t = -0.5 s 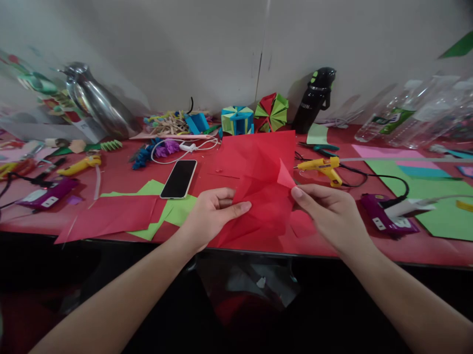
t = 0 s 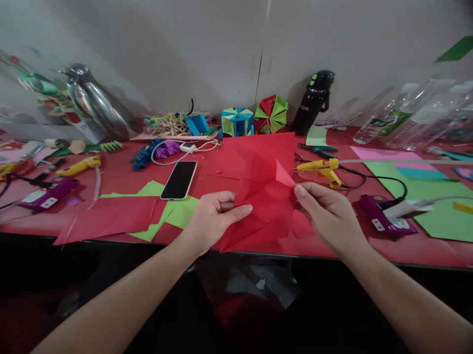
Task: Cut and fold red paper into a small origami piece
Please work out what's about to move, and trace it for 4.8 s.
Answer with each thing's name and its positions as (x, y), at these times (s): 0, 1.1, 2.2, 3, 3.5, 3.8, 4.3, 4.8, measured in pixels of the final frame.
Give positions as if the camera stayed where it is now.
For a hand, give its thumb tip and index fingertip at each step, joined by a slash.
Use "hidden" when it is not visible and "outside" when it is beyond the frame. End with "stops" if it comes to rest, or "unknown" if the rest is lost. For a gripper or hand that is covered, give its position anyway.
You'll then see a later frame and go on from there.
creased red origami paper: (262, 205) (256, 217) (262, 214) (267, 211) (262, 218) (271, 203) (266, 207) (278, 198)
left hand: (255, 208)/(243, 214) (260, 217)/(249, 190) (255, 207)/(251, 207) (258, 218)/(244, 215) (240, 228)/(249, 211) (231, 231)/(249, 216) (232, 217)/(249, 206) (239, 223)/(261, 209)
right hand: (293, 192)/(290, 201) (275, 208)/(273, 206) (270, 211)/(268, 199) (268, 211)/(269, 196) (294, 223)/(284, 215) (275, 217)/(268, 203) (268, 211)/(263, 208) (279, 211)/(273, 217)

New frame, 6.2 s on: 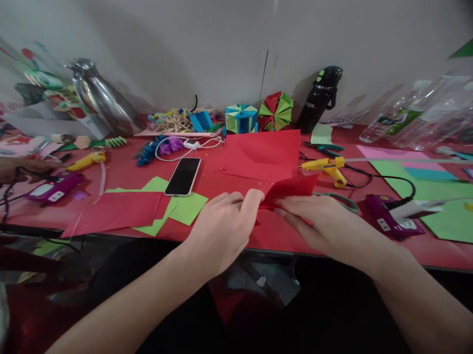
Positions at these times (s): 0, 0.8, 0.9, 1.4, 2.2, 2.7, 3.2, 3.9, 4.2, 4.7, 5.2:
creased red origami paper: (282, 191) (265, 197) (264, 185) (262, 196) (261, 197) (253, 204) (260, 212) (264, 234) (268, 219) (264, 223) (264, 224)
left hand: (239, 214)/(256, 205) (251, 201)/(263, 193) (257, 206)/(266, 200) (251, 185)/(245, 172) (248, 184)/(246, 177) (253, 187)/(254, 178) (258, 202)/(262, 181) unknown
right hand: (283, 213)/(276, 218) (271, 201)/(262, 207) (270, 198)/(262, 208) (270, 201)/(278, 217) (270, 204)/(278, 218) (266, 212)/(284, 226) (266, 209)/(264, 215) (270, 217)/(281, 225) (277, 205)/(282, 217) (273, 211)/(283, 221) (269, 211)/(285, 223)

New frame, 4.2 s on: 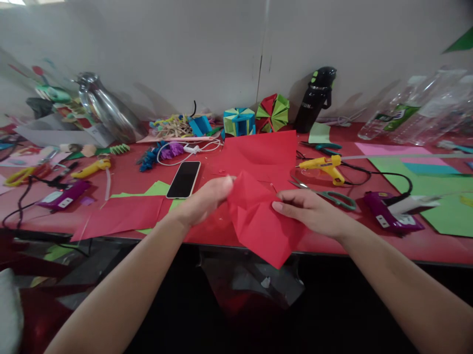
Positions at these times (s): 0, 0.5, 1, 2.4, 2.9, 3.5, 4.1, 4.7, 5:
left hand: (239, 184)/(254, 189) (253, 198)/(254, 199) (259, 207)/(254, 189) (258, 197)/(258, 198) (253, 191)/(257, 194) (251, 189)/(257, 192) (251, 189)/(253, 192) (255, 191)/(258, 191) (253, 188)/(253, 191)
right hand: (272, 204)/(278, 216) (269, 210)/(280, 220) (265, 211)/(281, 221) (275, 193)/(276, 191) (278, 212)/(272, 207) (276, 201)/(274, 197) (276, 209)/(275, 211) (273, 202)/(269, 193) (273, 211)/(271, 205)

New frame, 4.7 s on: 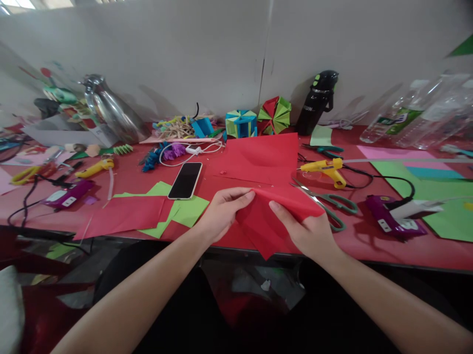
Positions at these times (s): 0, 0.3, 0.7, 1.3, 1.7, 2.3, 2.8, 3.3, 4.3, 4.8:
creased red origami paper: (269, 214) (269, 214) (267, 215) (265, 208) (268, 215) (277, 218) (281, 215) (274, 232) (277, 248) (278, 253)
left hand: (256, 193)/(260, 193) (255, 190)/(254, 193) (250, 187)/(253, 195) (245, 184)/(246, 185) (252, 191)/(257, 190) (257, 205)/(261, 202) (253, 201)/(257, 199) (262, 204)/(263, 209) (267, 212)/(266, 218) (267, 219)/(267, 223)
right hand: (274, 205)/(271, 195) (275, 213)/(273, 207) (281, 223)/(284, 231) (278, 204)/(276, 199) (275, 207)/(268, 199) (275, 209)/(270, 203) (314, 180)/(291, 200) (283, 212)/(274, 205) (283, 219)/(267, 212) (279, 224)/(260, 219)

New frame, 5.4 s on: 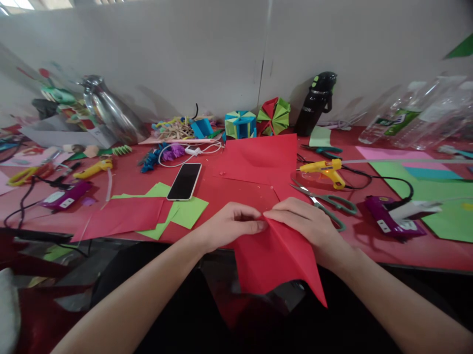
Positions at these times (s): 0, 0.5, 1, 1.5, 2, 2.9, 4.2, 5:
creased red origami paper: (275, 254) (273, 228) (274, 238) (278, 240) (275, 247) (266, 219) (266, 215) (265, 233)
left hand: (270, 227)/(267, 233) (268, 218)/(268, 223) (270, 226)/(269, 233) (265, 219)/(269, 226) (272, 222)/(265, 205) (258, 211)/(249, 202) (261, 207)/(257, 197) (264, 219)/(262, 219)
right hand: (279, 225)/(260, 220) (296, 202)/(281, 201) (273, 225)/(274, 224) (270, 217)/(270, 219) (268, 211)/(269, 209) (282, 203)/(280, 198) (281, 218)/(281, 209) (277, 224)/(278, 216)

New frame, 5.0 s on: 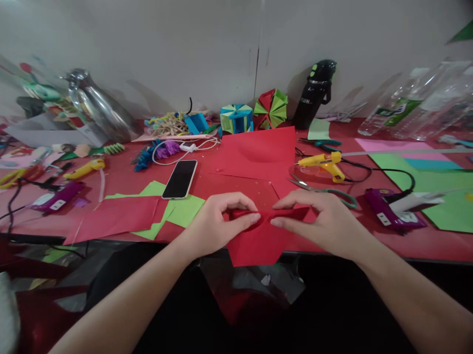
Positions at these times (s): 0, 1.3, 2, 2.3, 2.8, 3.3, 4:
left hand: (261, 217)/(259, 216) (260, 221)/(271, 221) (261, 219)/(268, 221) (262, 219)/(269, 222) (254, 221)/(258, 212) (252, 215)/(246, 204) (249, 235)/(244, 221)
right hand: (275, 222)/(275, 214) (273, 224)/(269, 224) (275, 218)/(271, 227) (273, 219)/(269, 227) (276, 217)/(274, 226) (276, 214)/(276, 221) (276, 222)/(276, 227)

